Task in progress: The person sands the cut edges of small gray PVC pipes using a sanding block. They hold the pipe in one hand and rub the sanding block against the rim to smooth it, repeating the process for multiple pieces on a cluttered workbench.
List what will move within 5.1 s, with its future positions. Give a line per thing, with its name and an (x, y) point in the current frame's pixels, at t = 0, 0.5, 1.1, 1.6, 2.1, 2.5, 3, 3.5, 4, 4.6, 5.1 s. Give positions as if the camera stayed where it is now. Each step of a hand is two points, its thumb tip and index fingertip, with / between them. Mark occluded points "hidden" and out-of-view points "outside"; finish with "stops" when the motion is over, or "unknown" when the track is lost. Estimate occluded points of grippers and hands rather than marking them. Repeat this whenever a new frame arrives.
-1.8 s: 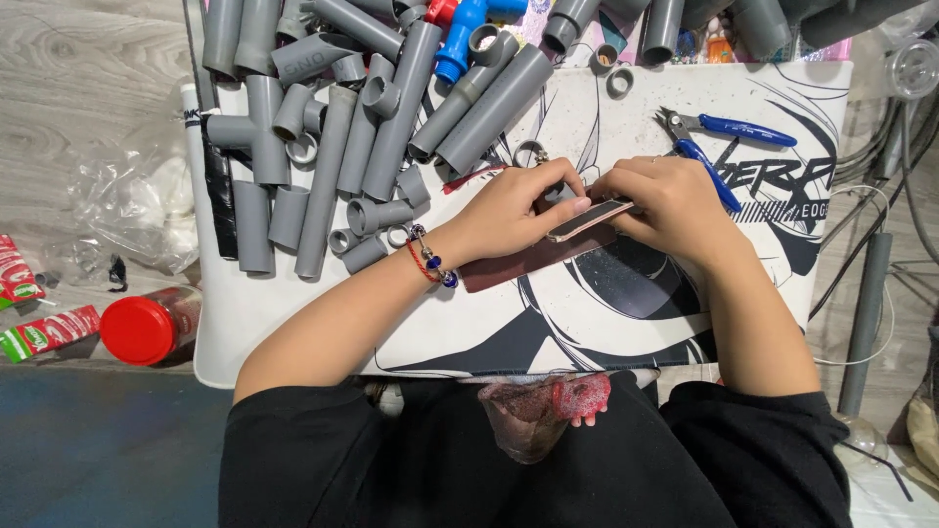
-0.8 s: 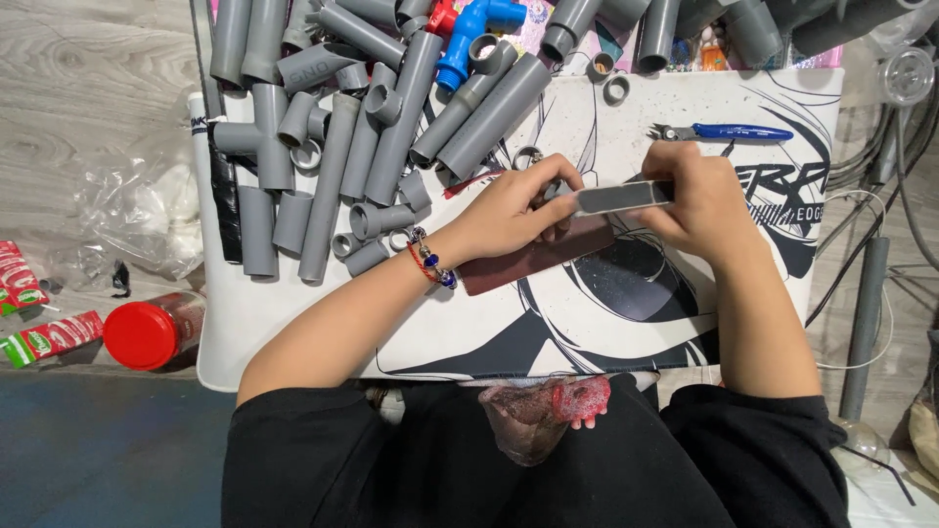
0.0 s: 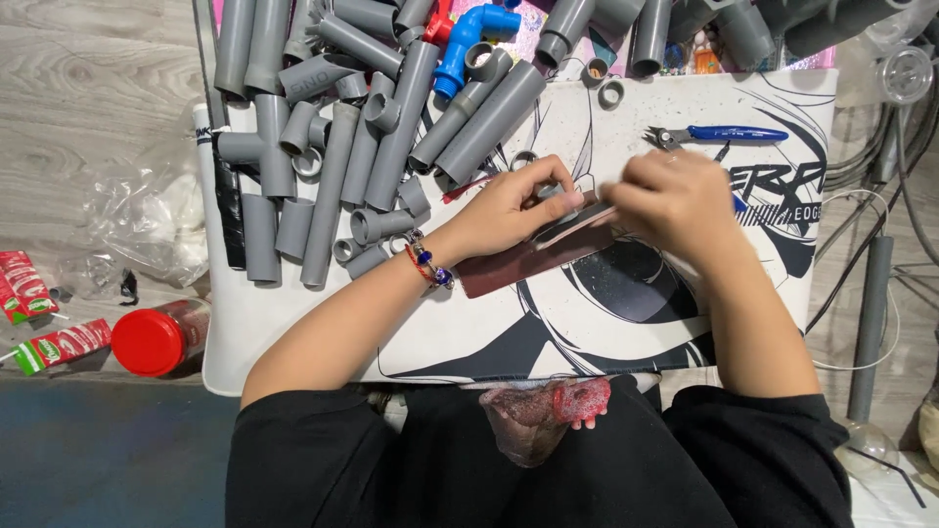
long gray sanding stick: (590, 217) (607, 197) (596, 205) (622, 188) (615, 193) (618, 190) (601, 201) (628, 169) (632, 149) (635, 137) (635, 137)
short gray PVC pipe piece: (552, 194) (553, 188) (552, 192) (552, 191) (551, 190) (550, 190) (552, 194) (549, 187) (557, 205) (568, 231) (566, 225)
left hand: (571, 197)/(569, 197) (572, 191)/(568, 190) (574, 195)/(569, 190) (573, 196)/(568, 191) (573, 198)/(567, 195) (570, 199)/(566, 194) (574, 202)/(567, 196) (570, 193)/(565, 194) (578, 227)/(569, 206) (570, 257)/(563, 207) (564, 252)/(572, 184)
right hand: (595, 205)/(618, 194) (612, 183)/(628, 177) (600, 188)/(622, 182) (614, 176)/(644, 170) (606, 181)/(637, 173) (605, 182)/(637, 171) (594, 192)/(623, 182) (636, 163)/(664, 151) (631, 149)/(644, 136) (555, 252)/(585, 197) (562, 227)/(570, 212)

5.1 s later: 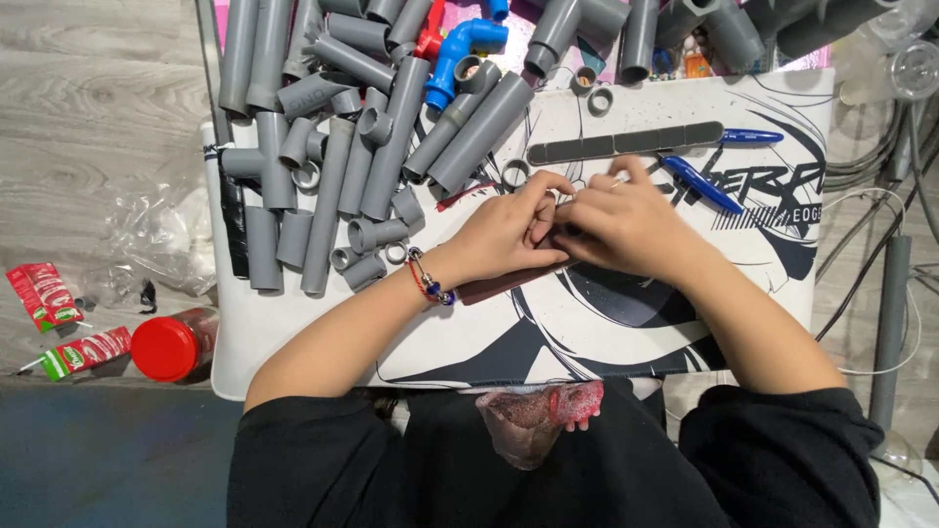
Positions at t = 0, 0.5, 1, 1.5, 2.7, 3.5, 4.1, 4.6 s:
left hand: (557, 258)/(563, 192) (565, 262)/(567, 193) (564, 220)/(566, 190) (568, 224)/(572, 194) (573, 224)/(564, 224) stops
right hand: (555, 234)/(563, 219) (567, 227)/(586, 218) (551, 217)/(560, 205) (559, 233)/(563, 214) (552, 234)/(571, 221) stops

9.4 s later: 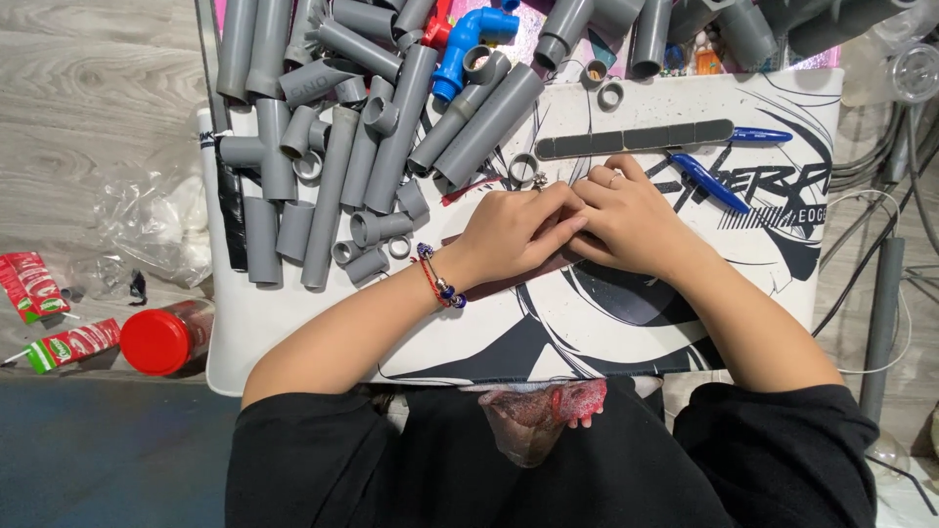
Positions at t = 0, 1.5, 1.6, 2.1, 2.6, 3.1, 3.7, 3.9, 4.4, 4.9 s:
left hand: (580, 222)/(575, 209) (567, 209)/(577, 180) (570, 208)/(579, 179) (570, 210)/(578, 177) (573, 218)/(580, 181) (578, 224)/(589, 209) stops
right hand: (563, 228)/(577, 215) (552, 221)/(567, 208) (563, 218)/(573, 203) (553, 223)/(565, 205) (619, 191)/(600, 187) (620, 152)/(607, 101) (605, 154)/(596, 117) (608, 154)/(597, 117) (602, 154)/(595, 116) (599, 157)/(593, 121)

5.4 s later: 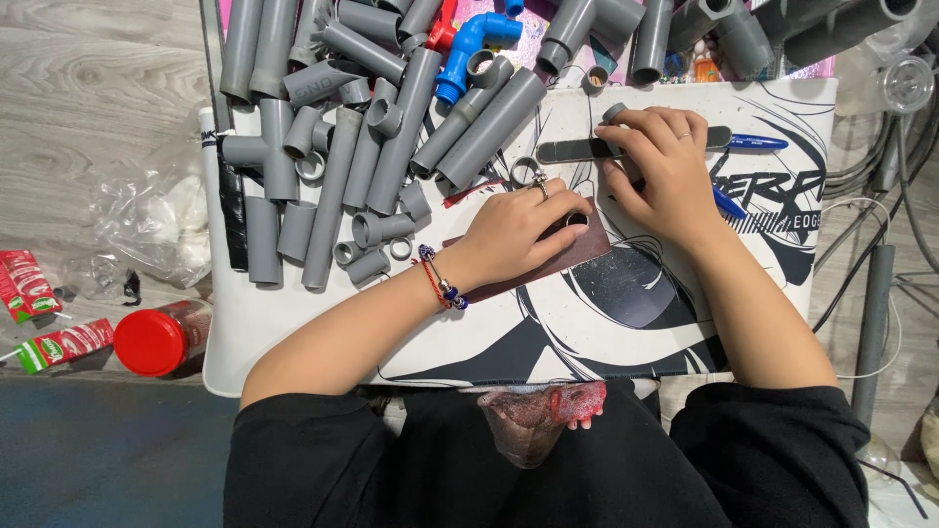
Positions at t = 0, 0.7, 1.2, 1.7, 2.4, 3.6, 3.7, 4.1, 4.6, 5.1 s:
right hand: (600, 160)/(596, 129) (600, 162)/(595, 137) (599, 165)/(592, 139) (598, 166)/(592, 138) (605, 174)/(595, 139) (604, 179)/(594, 144) stops

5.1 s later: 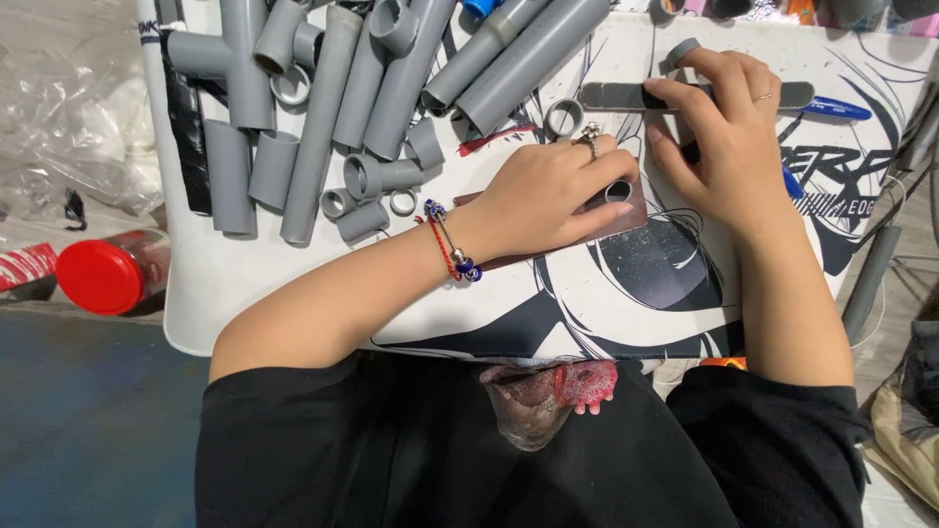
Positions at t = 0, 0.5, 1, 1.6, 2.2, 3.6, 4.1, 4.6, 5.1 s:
long gray sanding stick: (695, 97) (695, 97) (695, 98) (702, 109) (803, 129) (779, 202) (759, 209) (772, 191) (780, 168)
small gray PVC ring: (682, 53) (681, 56) (683, 54) (679, 100) stops
right hand: (654, 128)/(651, 82) (657, 133)/(650, 87) (657, 128)/(654, 83) (699, 96)/(681, 75) (814, 117)/(832, 112) (668, 192)/(727, 183) (658, 181)/(677, 210) (669, 186)/(669, 194) (682, 177)/(699, 170)

